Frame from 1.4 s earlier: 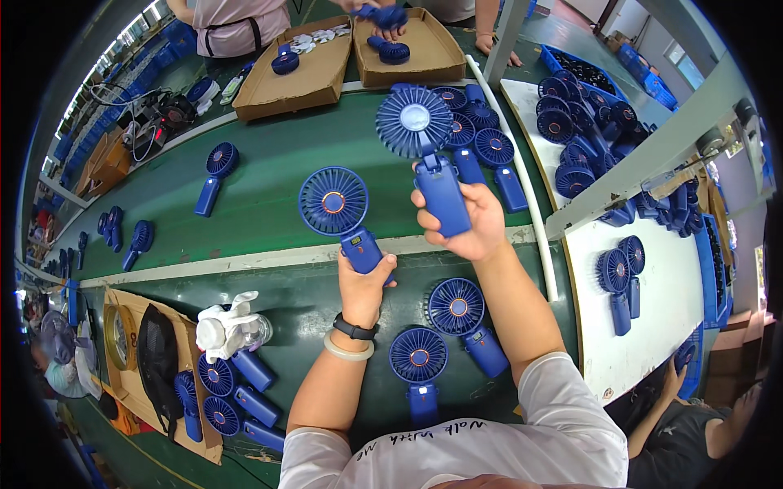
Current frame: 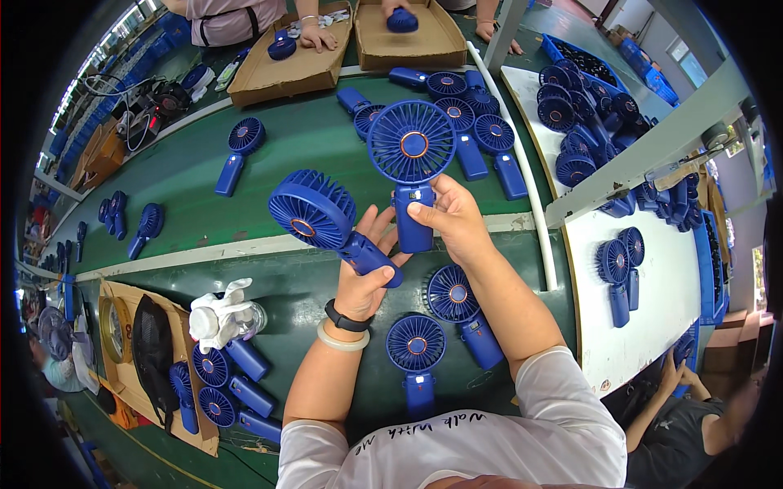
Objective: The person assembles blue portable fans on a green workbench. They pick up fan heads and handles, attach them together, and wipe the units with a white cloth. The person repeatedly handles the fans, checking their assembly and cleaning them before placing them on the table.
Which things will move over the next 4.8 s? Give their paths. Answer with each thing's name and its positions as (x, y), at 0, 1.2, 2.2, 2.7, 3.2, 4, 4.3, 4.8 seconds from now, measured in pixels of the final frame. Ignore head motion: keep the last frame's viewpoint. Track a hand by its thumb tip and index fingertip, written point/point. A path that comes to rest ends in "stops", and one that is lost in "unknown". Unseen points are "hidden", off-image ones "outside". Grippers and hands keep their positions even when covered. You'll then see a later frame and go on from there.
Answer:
blue portable fan: (335, 232) (341, 239) (343, 227) (350, 227) (350, 250) (336, 304) (318, 292) (312, 288)
blue portable fan: (412, 171) (335, 186) (335, 176) (342, 173) (346, 195) (333, 247) (317, 239) (312, 238)
blue portable fan: (363, 114) (373, 184) (461, 163) (458, 170) (492, 237) (485, 256) stops
left hand: (395, 269)/(375, 206) (394, 258)/(366, 230) (392, 252)/(354, 225) (396, 255)/(358, 226) (389, 289)/(355, 258) (376, 330)/(355, 297) (371, 316)/(348, 285) (367, 315)/(341, 281)
right hand: (409, 208)/(406, 178) (374, 202)/(365, 163) (475, 217)/(451, 178) (492, 192)/(444, 185) (510, 275)/(512, 241) outside outside outside

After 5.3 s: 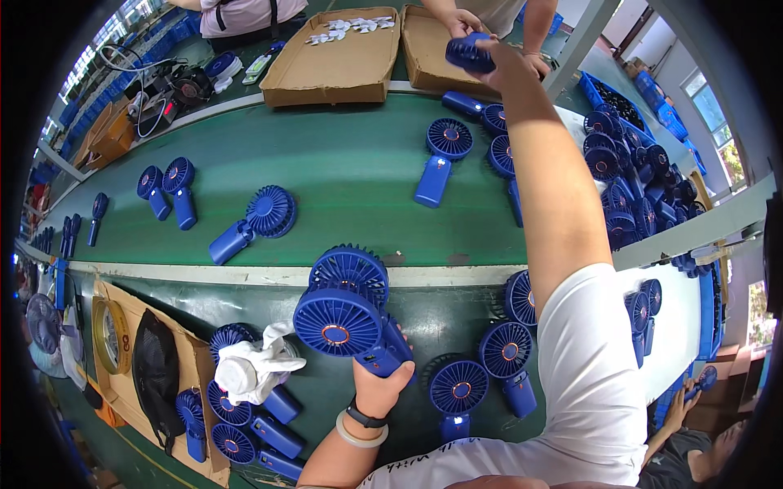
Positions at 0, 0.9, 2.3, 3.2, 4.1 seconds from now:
blue portable fan: (351, 331) (324, 355) (341, 356) (356, 334) (340, 346)
blue portable fan: (352, 274) (358, 331) (382, 336) (372, 293) (330, 294)
blue portable fan: (471, 54) (416, 307) (453, 341) (495, 435) (495, 435)
blue portable fan: (256, 222) (256, 222) (256, 222) (256, 222) (390, 184)
left hand: (413, 363)/(386, 325) (375, 402)/(400, 337) (387, 408)/(421, 334) (420, 368)/(401, 321) (401, 351)/(367, 319)
right hand: (473, 40)/(480, 41) (438, 350)/(440, 285) (450, 334)/(464, 274) (523, 389)/(523, 371) (403, 225)/(415, 188)

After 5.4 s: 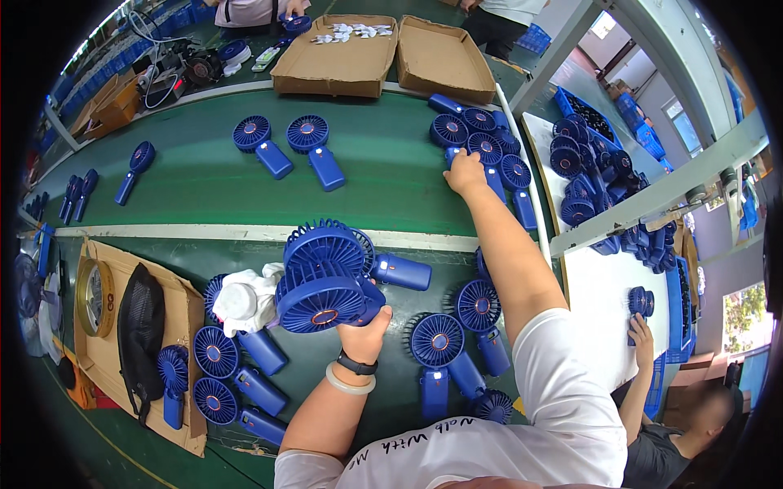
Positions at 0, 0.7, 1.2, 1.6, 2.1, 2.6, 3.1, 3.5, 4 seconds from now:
blue portable fan: (333, 303) (336, 279) (348, 291) (385, 313) (442, 352) (522, 358) (608, 328) (608, 287) (600, 285)
blue portable fan: (328, 252) (360, 252) (386, 278) (438, 302) (498, 338) (551, 319) (615, 325) (619, 293) (615, 293)
blue portable fan: (453, 144) (477, 230) (487, 264) (530, 303) (551, 323) (580, 305) (622, 327) (628, 298) (626, 300)
blue portable fan: (436, 361) (436, 361) (436, 361) (436, 361) (436, 361) (436, 361) (436, 361) (435, 355) (423, 346)
left hand: (387, 309)/(360, 278) (387, 314)/(379, 269) (378, 341)/(399, 285) (417, 367)/(438, 302) (472, 402)/(475, 328) (516, 405)/(511, 357) (467, 419)/(471, 409) (440, 407)/(445, 392) (407, 384)/(413, 363)
right hand: (445, 173)/(463, 157) (510, 246)/(446, 230) (481, 286)/(467, 257) (501, 321)/(500, 284) (514, 334)/(517, 298) (528, 391)/(520, 341) (594, 348)/(607, 325) (591, 308)/(608, 293) (532, 358)/(537, 339)

